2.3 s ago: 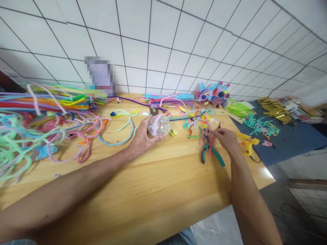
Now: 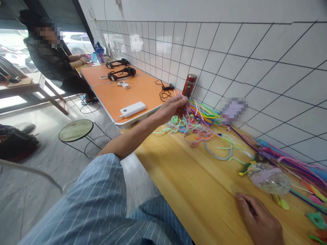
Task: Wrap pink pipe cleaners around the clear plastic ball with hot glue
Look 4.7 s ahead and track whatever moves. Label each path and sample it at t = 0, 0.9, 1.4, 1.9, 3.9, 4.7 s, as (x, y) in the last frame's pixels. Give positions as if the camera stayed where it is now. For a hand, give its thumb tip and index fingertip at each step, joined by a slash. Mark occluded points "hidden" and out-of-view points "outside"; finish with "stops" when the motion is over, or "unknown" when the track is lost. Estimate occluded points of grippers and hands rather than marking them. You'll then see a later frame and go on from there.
pale pink pipe cleaner: (187, 114) (258, 195) (254, 205) (259, 190) (247, 209) (277, 226)
left hand: (191, 99)/(188, 107) (258, 185)/(248, 196) (245, 193)/(238, 203) (234, 157)/(230, 168) (234, 198)/(231, 203) (274, 222)/(242, 222)
right hand: (240, 198)/(238, 197) (263, 206)/(256, 205) unknown

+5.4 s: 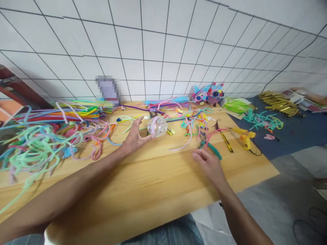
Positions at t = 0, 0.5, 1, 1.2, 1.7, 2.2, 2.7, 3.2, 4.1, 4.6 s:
clear plastic ball: (157, 127) (159, 126) (158, 133) (158, 134) (158, 135) stops
yellow hot glue gun: (245, 136) (240, 132) (216, 117) (185, 129) (184, 136) (183, 136) (182, 137) (181, 137) (181, 136) (180, 134)
left hand: (153, 135)/(143, 117) (164, 136)/(156, 117) (163, 144)/(156, 123) (164, 147)/(156, 124) (163, 147)/(157, 125) stops
right hand: (194, 152)/(193, 155) (231, 132)/(246, 141) (211, 124)/(213, 126) (185, 138)/(187, 136) (185, 144)/(185, 142) (185, 145)/(183, 139) (184, 145)/(182, 140) (183, 145)/(183, 142) (184, 144)/(184, 141) (182, 142)/(183, 141)

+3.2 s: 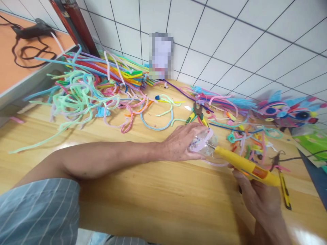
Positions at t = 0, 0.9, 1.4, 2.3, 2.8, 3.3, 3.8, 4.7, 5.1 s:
clear plastic ball: (204, 142) (204, 142) (204, 143) (211, 143) (208, 141) (201, 141) stops
pale pink pipe cleaner: (221, 165) (221, 165) (221, 165) (221, 165) (221, 165) (231, 155) (234, 119) (223, 119) (222, 119)
yellow hot glue gun: (247, 166) (247, 165) (250, 163) (324, 194) (322, 198) stops
left hand: (204, 160)/(210, 130) (204, 160)/(211, 130) (204, 161)/(210, 130) (199, 153)/(207, 128) (201, 151)/(206, 125) (203, 154)/(208, 126) (202, 156)/(211, 130) (203, 155)/(210, 130) (201, 153)/(210, 132)
right hand: (232, 170)/(228, 163) (234, 169)/(231, 163) (233, 166)/(231, 163) (311, 188)/(317, 199) (231, 175)/(229, 169) (218, 162)/(220, 162) (220, 139)/(223, 133) (212, 135)/(214, 129) (210, 134)/(212, 129)

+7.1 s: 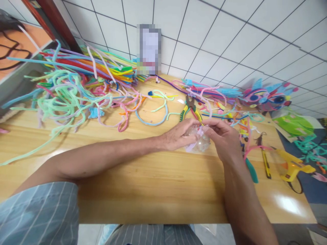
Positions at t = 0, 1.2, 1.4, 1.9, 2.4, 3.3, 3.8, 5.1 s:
clear plastic ball: (198, 139) (198, 140) (197, 141) (198, 141) (198, 143) (198, 143) (197, 143) (202, 148)
pale pink pipe cleaner: (209, 111) (207, 113) (205, 112) (203, 113) (202, 113) (202, 113) (202, 113) (211, 120)
left hand: (201, 138)/(203, 128) (201, 139)/(202, 129) (201, 139)/(202, 128) (201, 141)/(204, 129) (199, 144)/(204, 130) (200, 146)/(204, 131) (201, 145)/(204, 132) (202, 156)/(213, 134)
right hand: (201, 127)/(200, 124) (206, 134)/(207, 121) (205, 138)/(206, 128) (203, 137)/(203, 130) (203, 138)/(203, 130) (203, 139)/(203, 131) (203, 139)/(203, 131) (210, 138)/(203, 130)

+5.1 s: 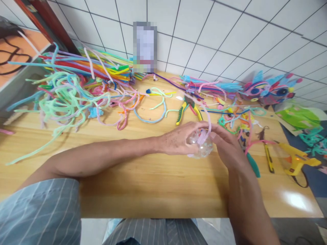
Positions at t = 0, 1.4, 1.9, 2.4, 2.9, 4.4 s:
pale pink pipe cleaner: (208, 115) (220, 113) stops
left hand: (200, 151)/(212, 129) (204, 157)/(216, 137) (202, 154)/(214, 135) stops
right hand: (208, 133)/(201, 125) (203, 137)/(203, 130) (203, 136)/(203, 126) (203, 137)/(203, 126) (203, 137)/(203, 126) (204, 137)/(205, 133)

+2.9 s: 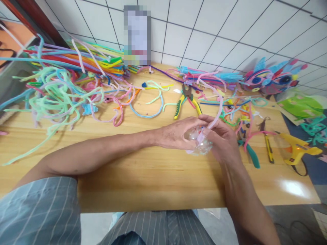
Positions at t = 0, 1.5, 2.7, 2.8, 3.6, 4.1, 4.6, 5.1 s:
clear plastic ball: (199, 140) (199, 140) (200, 139) (200, 138) (198, 134) (198, 135) stops
pale pink pipe cleaner: (221, 106) (221, 105) (220, 99) (221, 100) (219, 104) (217, 104) (222, 103) (223, 105)
left hand: (200, 149)/(212, 130) (201, 147)/(211, 129) (205, 149)/(208, 124) (207, 150)/(209, 126) (205, 151)/(209, 121) (204, 148)/(207, 124) (207, 146)/(207, 127) (204, 149)/(209, 128)
right hand: (201, 129)/(202, 118) (202, 129)/(204, 125) (202, 134)/(206, 119) (206, 133)/(208, 125) (203, 134)/(207, 125) (205, 130)/(206, 127) (205, 130)/(204, 123) (206, 129)/(206, 121)

